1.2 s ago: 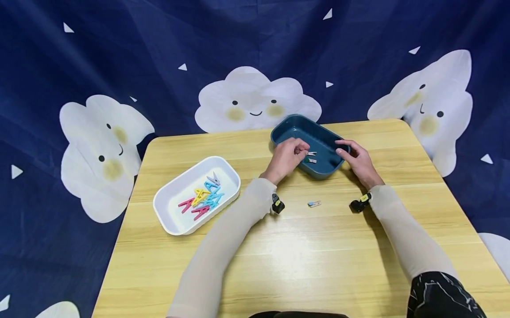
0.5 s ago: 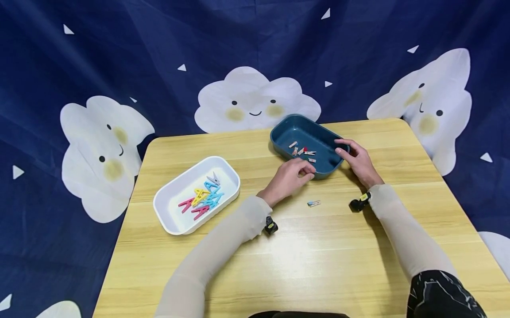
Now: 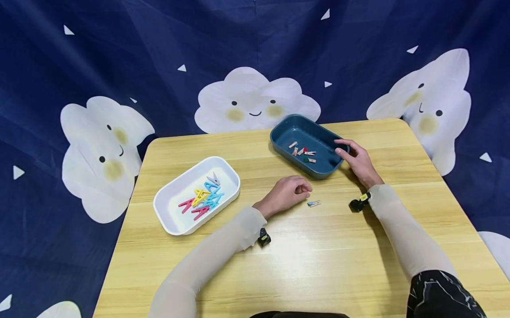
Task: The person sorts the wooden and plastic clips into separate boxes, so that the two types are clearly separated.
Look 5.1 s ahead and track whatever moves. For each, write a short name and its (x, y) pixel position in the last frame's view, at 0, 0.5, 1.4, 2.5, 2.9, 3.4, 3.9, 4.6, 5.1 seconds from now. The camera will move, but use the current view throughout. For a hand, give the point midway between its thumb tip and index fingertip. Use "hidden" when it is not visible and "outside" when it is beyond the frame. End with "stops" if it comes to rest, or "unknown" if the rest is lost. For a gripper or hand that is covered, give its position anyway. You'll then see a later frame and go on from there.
small wooden clip with blue decoration: (313, 203) (315, 203) (315, 206) (324, 170) (326, 159) (322, 159) (320, 163) (318, 167) hidden
left hand: (310, 194) (313, 205) (311, 203) (318, 166) (322, 156) (319, 155) (319, 158) (323, 159) unknown

